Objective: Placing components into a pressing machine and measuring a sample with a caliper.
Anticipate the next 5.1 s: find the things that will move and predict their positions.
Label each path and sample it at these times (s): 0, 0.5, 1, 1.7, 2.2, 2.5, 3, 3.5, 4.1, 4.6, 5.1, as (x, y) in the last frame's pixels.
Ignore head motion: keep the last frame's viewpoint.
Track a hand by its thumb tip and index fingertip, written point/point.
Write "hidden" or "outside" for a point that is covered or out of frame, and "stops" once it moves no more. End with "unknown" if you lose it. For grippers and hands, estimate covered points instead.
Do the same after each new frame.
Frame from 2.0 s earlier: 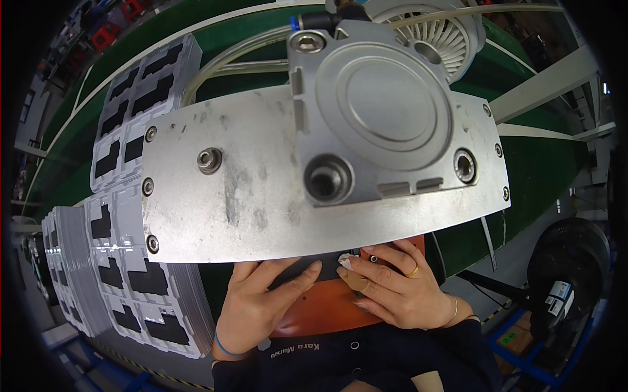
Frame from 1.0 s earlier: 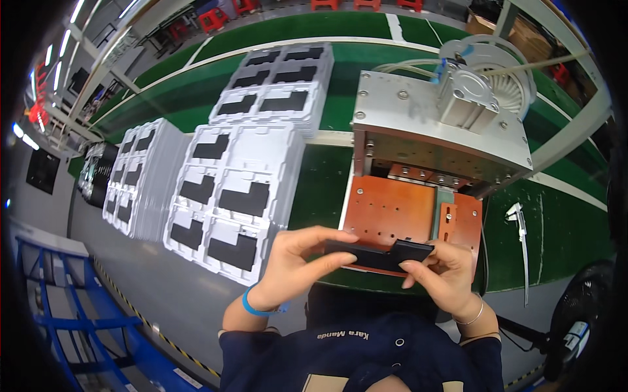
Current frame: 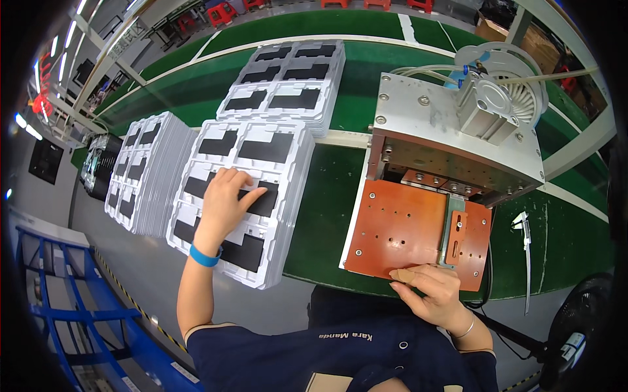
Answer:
black L-shaped battery cell: (257, 200) (272, 223) (407, 252) (407, 256) (408, 253) (417, 230) (417, 218) (409, 233) (406, 235) (402, 239) (407, 231)
left hand: (262, 191)/(249, 187) (283, 211)/(254, 223) (393, 273)/(399, 246) (385, 279)/(400, 261) (383, 276)/(400, 258) (392, 253)/(413, 235) (397, 241)/(414, 221) stops
right hand: (396, 284)/(395, 275) (456, 281)/(465, 269) (428, 255)/(430, 243) (438, 251)/(437, 239) (450, 245)/(449, 230) (440, 264)/(445, 244) (428, 276)/(430, 244) (424, 283)/(427, 255) (423, 285)/(425, 253) (423, 281)/(428, 256) (427, 279)/(432, 255)

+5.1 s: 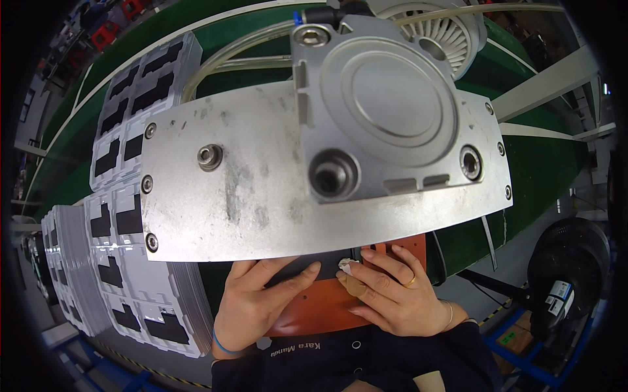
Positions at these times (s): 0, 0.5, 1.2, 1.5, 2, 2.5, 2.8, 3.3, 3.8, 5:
black L-shaped battery cell: (312, 267) (312, 260) (323, 276) (317, 309) (141, 280) (147, 277) stops
black L-shaped battery cell: (110, 273) (110, 273) (110, 273) (110, 273) (110, 273) (110, 273) (115, 268) (271, 324) (316, 301) (316, 293)
left hand: (307, 282)/(320, 266) (307, 282)/(319, 266) (299, 306)/(320, 290) (287, 342)/(274, 328) (128, 274)/(121, 255) (101, 257)/(99, 255) (104, 247)/(106, 255) (268, 304)/(236, 326) (310, 324)/(310, 305) (305, 319)/(313, 304)
right hand: (356, 309)/(354, 284) (357, 301)/(348, 279) (379, 286)/(381, 256) (340, 319)/(346, 314) (298, 329)/(286, 316) (298, 331)/(289, 322) (300, 335)/(292, 327) (383, 300)/(391, 292) (340, 287)/(333, 279) (373, 281)/(370, 271)

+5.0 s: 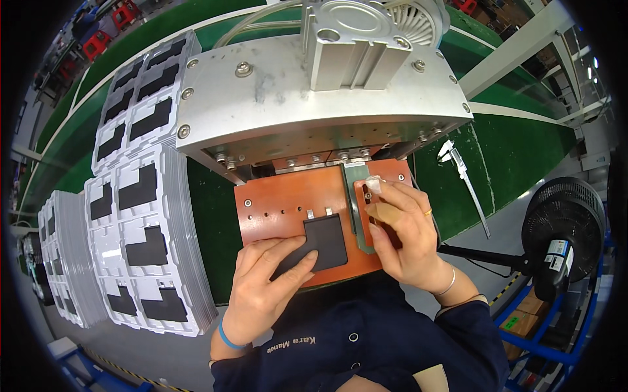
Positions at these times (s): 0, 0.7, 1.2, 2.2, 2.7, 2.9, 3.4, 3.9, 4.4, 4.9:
black L-shaped battery cell: (316, 248) (316, 205) (311, 220) (318, 220) (314, 219) (315, 210) (329, 243) (107, 262) (107, 254) (107, 254)
left hand: (307, 278)/(314, 256) (306, 235)/(313, 211) (308, 241)/(320, 214) (307, 241)/(318, 215) (306, 239)/(316, 216) (306, 236)/(315, 214) (301, 285)/(302, 265) (87, 264)/(85, 252) (92, 260)/(87, 258) (117, 280)/(118, 288)
right hand: (370, 228)/(366, 211) (360, 245)/(349, 217) (355, 251)/(339, 217) (371, 237)/(373, 222) (353, 258)/(344, 225) (352, 253)/(343, 222) (345, 254)/(358, 253) (304, 292)/(293, 275) (307, 287)/(299, 276) (321, 308)/(313, 300)

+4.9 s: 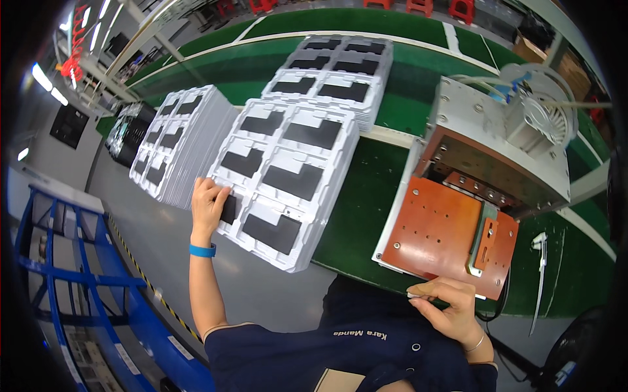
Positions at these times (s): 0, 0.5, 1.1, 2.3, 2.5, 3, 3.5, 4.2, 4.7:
black L-shaped battery cell: (227, 208) (403, 259) (436, 260) (436, 262) (435, 261) (436, 262) (451, 227) (439, 231) (434, 239)
left hand: (227, 189)/(220, 195) (402, 248)/(364, 252) (415, 285)/(430, 263) (409, 279)/(430, 266) (409, 280)/(429, 267) (409, 281)/(429, 267) (427, 244)/(446, 230) stops
right hand: (412, 300)/(413, 289) (479, 281)/(484, 271) (454, 253)/(454, 242) (465, 255)/(468, 243) (467, 252)/(469, 239) (476, 252)/(477, 242) (469, 264)/(472, 245) (456, 276)/(460, 247) (456, 277)/(460, 247)

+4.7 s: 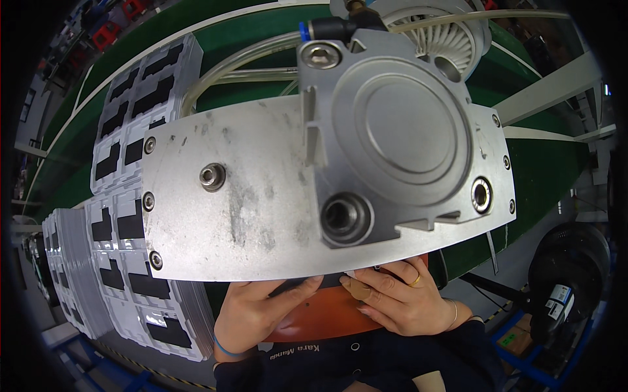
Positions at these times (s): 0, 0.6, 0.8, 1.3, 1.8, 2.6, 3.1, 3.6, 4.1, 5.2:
black L-shaped battery cell: (312, 281) (321, 270) (321, 267) (317, 264) (320, 256) (115, 318) (128, 322) stops
black L-shaped battery cell: (169, 334) (169, 334) (169, 334) (169, 334) (169, 334) (169, 334) (169, 334) (173, 334) (300, 334) (317, 314)
left hand: (305, 292)/(320, 273) (308, 293)/(322, 275) (310, 290)/(323, 273) (310, 293)/(322, 275) (301, 301)/(318, 286) (100, 319)/(95, 308) (119, 314)/(116, 314) (189, 322)/(164, 326) (313, 305)/(270, 323) (300, 335)/(310, 317)
right hand: (361, 309)/(349, 283) (373, 299)/(375, 282) (377, 289)/(383, 274) (358, 308)/(350, 288) (371, 298)/(366, 270) (292, 327)/(277, 309) (290, 329)/(279, 319) (328, 351)/(321, 345) (372, 313)/(376, 304) (356, 284)/(346, 282)

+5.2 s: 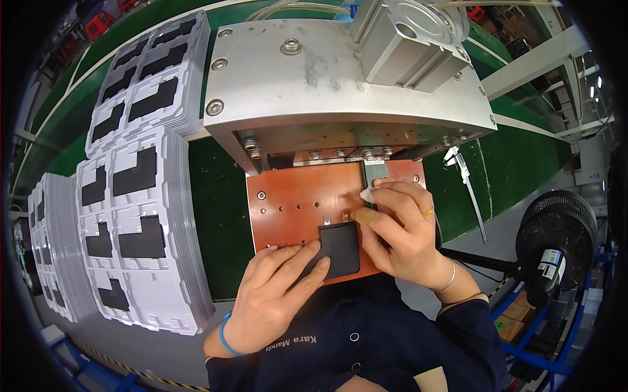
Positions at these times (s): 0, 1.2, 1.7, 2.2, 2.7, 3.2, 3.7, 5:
black L-shaped battery cell: (331, 253) (335, 250) (336, 202) (333, 204) (329, 207) (336, 195) (337, 195) (327, 213)
left hand: (309, 287)/(321, 264) (308, 284)/(327, 264) (316, 237)/(329, 216) (317, 236)/(330, 212) stops
right hand: (365, 224)/(358, 216) (390, 228)/(389, 218) (369, 254)/(358, 227) (364, 263)/(354, 229) (362, 264)/(355, 230) (372, 254)/(369, 228) (371, 251)/(367, 225) (363, 265)/(354, 235)

